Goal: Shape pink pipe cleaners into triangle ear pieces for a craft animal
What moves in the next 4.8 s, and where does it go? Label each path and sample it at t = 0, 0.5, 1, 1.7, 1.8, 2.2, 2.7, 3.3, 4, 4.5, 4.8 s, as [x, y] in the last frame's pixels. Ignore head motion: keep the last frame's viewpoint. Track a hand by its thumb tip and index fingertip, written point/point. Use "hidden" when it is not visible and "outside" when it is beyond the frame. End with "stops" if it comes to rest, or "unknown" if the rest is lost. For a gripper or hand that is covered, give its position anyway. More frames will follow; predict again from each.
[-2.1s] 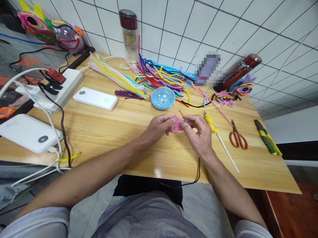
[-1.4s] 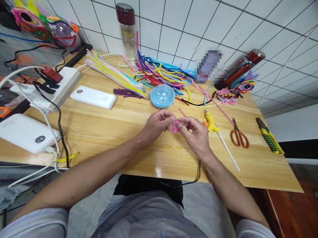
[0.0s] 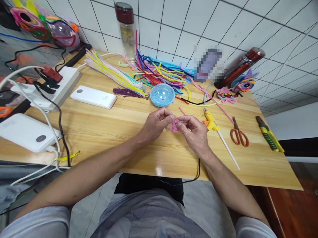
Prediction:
pink pipe cleaner triangle: [174, 125] [175, 121] [175, 118] [181, 122] [182, 124] [186, 122] [183, 123] [173, 124] hidden hidden hidden
left hand: [180, 117]/[171, 120] [180, 115]/[172, 121] [178, 111]/[171, 119] [183, 122]/[174, 125] [183, 123]/[174, 127] [184, 127]/[177, 129] [180, 122]/[174, 124] [169, 121]/[173, 117] [185, 139]/[179, 117] [185, 139]/[178, 117] [187, 141]/[181, 118]
right hand: [175, 122]/[176, 121] [176, 122]/[177, 117] [176, 121]/[178, 122] [180, 118]/[180, 120] [179, 117]/[180, 121] [182, 115]/[181, 121] [180, 115]/[179, 118] [178, 124]/[174, 120] [193, 109]/[191, 108] [189, 111]/[186, 110] [190, 112]/[187, 110]

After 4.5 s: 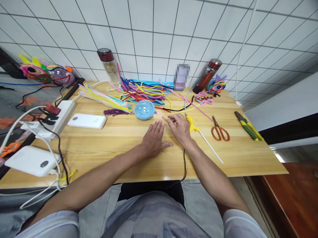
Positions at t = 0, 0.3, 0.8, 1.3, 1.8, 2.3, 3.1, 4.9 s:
left hand: [172, 144]/[164, 126] [173, 145]/[166, 126] [158, 124]/[162, 119] [174, 146]/[166, 127] [171, 146]/[165, 127] [151, 121]/[158, 120] [153, 126]/[157, 124] [154, 126]/[152, 135]
right hand: [169, 120]/[167, 118] [169, 120]/[167, 119] [173, 118]/[171, 118] [173, 118]/[171, 118] [170, 118]/[167, 118] [173, 117]/[169, 117] [162, 134]/[159, 131] unknown

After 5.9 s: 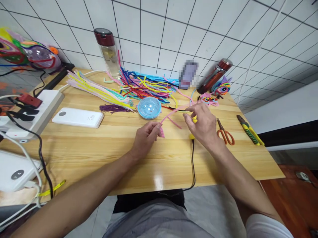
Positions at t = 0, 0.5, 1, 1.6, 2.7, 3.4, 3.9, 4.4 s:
pink pipe cleaner triangle: [161, 132] [161, 132] [161, 132] [162, 133] [162, 133] [157, 139] [141, 143] [137, 140]
long pink pipe cleaner: [180, 108] [170, 93] [171, 100] [182, 107] [183, 112] [181, 114] [176, 118] [171, 121]
left hand: [161, 126]/[162, 130] [160, 125]/[160, 129] [161, 125]/[160, 130] [163, 126]/[163, 134] [160, 137]/[158, 132] [156, 142]/[156, 136] [138, 146]/[140, 140] [142, 161]/[146, 150]
right hand: [182, 115]/[181, 112] [189, 115]/[190, 116] [187, 121]/[185, 122] [170, 125]/[166, 126] [179, 119]/[176, 116] [179, 122]/[173, 119] [170, 128]/[166, 126] [167, 128]/[164, 127]

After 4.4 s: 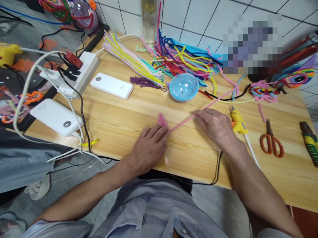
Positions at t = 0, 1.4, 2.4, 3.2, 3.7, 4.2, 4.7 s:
pink pipe cleaner triangle: [162, 121] [162, 122] [187, 125] [219, 98] [239, 67] [242, 62] [238, 61]
long pink pipe cleaner: [204, 108] [201, 109] [235, 94] [280, 103] [288, 72] [287, 71] [292, 71]
left hand: [164, 143]/[169, 133] [161, 124]/[153, 122] [197, 117]/[192, 123] [237, 101]/[217, 106] [252, 66]/[252, 68] [281, 55]/[250, 72] [280, 56]/[247, 74]
right hand: [197, 116]/[193, 113] [192, 114]/[186, 118] [209, 117]/[199, 113] [254, 96]/[242, 97] [267, 67]/[259, 70] [263, 68]/[255, 71] [263, 68]/[253, 71]

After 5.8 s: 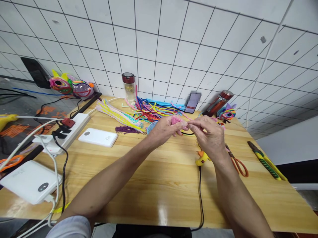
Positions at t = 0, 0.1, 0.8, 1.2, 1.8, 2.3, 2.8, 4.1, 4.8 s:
pink pipe cleaner triangle: [176, 121] [176, 121] [175, 121] [177, 122] [177, 123] [176, 122] [177, 120] [183, 124] [186, 130]
long pink pipe cleaner: [200, 126] [199, 125] [199, 125] [199, 125] [199, 126] [199, 128] [209, 122] [198, 123] [197, 131]
left hand: [195, 123]/[185, 128] [195, 124]/[185, 128] [193, 122]/[184, 128] [192, 129]/[186, 128] [192, 129]/[187, 130] [189, 124]/[185, 130] [188, 121]/[188, 124] [189, 124]/[193, 121] [190, 130]/[201, 124]
right hand: [190, 124]/[185, 126] [190, 124]/[185, 126] [190, 124]/[184, 126] [191, 124]/[184, 125] [190, 124]/[185, 126] [189, 123]/[186, 125] [197, 120]/[199, 119] [199, 122]/[194, 123] [200, 123]/[197, 127]

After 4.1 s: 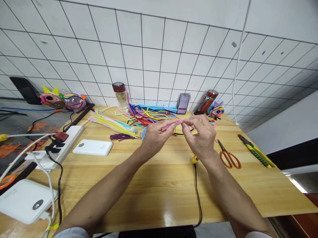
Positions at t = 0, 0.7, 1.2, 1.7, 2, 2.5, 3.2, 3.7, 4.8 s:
pink pipe cleaner triangle: [171, 125] [173, 131] [173, 133] [174, 133] [174, 131] [174, 130] [173, 128] [178, 125] [175, 134]
long pink pipe cleaner: [184, 123] [184, 131] [179, 140] [171, 148] [176, 133] [175, 134] [157, 159] [168, 143] [171, 151]
left hand: [176, 125]/[180, 121] [177, 130]/[186, 124] [178, 132]/[184, 126] [178, 132]/[186, 124] [178, 131]/[184, 124] [177, 131]/[184, 123] [180, 129]/[182, 123] [173, 124]/[180, 119] [178, 138]/[169, 143]
right hand: [185, 122]/[181, 123] [185, 123]/[184, 127] [183, 124]/[182, 126] [181, 123]/[182, 124] [182, 124]/[181, 121] [182, 124]/[180, 120] [182, 123]/[182, 123] [185, 120]/[187, 122] [175, 131]/[174, 134]

